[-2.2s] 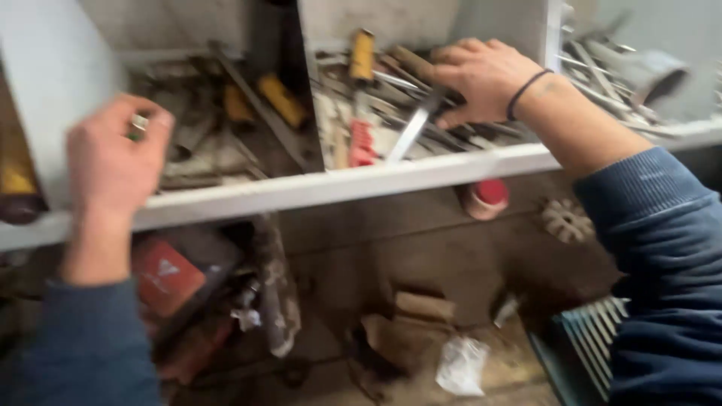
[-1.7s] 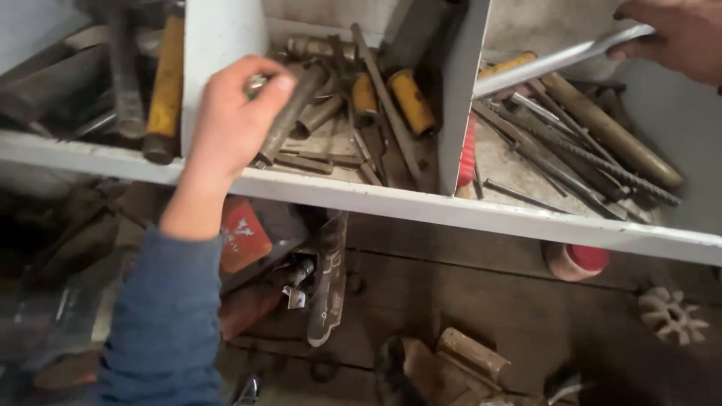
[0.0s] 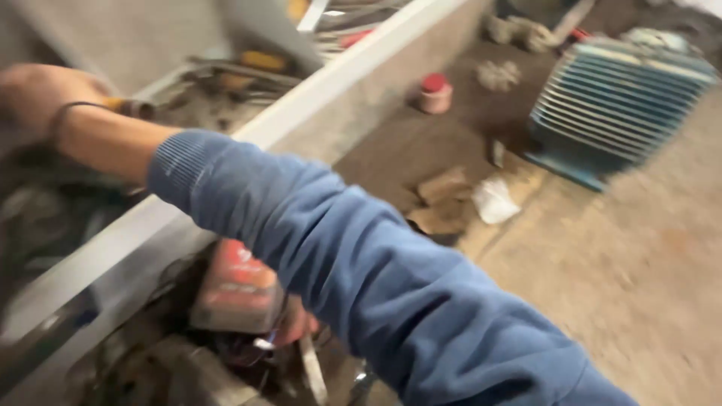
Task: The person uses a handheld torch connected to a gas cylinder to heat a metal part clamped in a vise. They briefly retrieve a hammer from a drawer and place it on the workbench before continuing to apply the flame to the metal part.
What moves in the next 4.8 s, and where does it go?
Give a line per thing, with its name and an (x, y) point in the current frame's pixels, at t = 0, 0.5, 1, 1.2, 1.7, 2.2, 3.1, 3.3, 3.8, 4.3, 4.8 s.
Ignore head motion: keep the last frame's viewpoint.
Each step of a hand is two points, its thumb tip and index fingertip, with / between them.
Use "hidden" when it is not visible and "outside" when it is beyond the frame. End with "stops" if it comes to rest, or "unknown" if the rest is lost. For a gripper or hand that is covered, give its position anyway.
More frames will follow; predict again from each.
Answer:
yellow-handled hammer: (104, 104) (362, 269) (490, 401) outside (660, 261) outside outside stops
hollow steel sleeve: hidden hidden (320, 321) (377, 237) outside outside hidden hidden hidden hidden hidden
right hand: (38, 127)/(30, 118) (384, 316)/(396, 303) outside outside (673, 243)/(671, 252) outside outside unknown

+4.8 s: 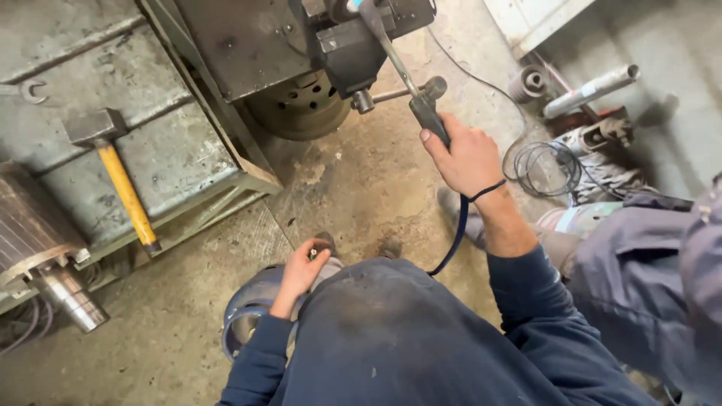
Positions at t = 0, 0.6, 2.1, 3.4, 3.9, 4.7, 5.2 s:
small green lighter: (312, 254) (327, 258) (324, 258) (323, 259) (300, 273) (291, 278) (289, 281)
left hand: (328, 251)/(327, 244) (341, 259)/(338, 250) (338, 258)/(336, 252) (336, 259)/(335, 251) (311, 271)/(307, 267) (304, 273)/(302, 272) (301, 277)/(301, 276)

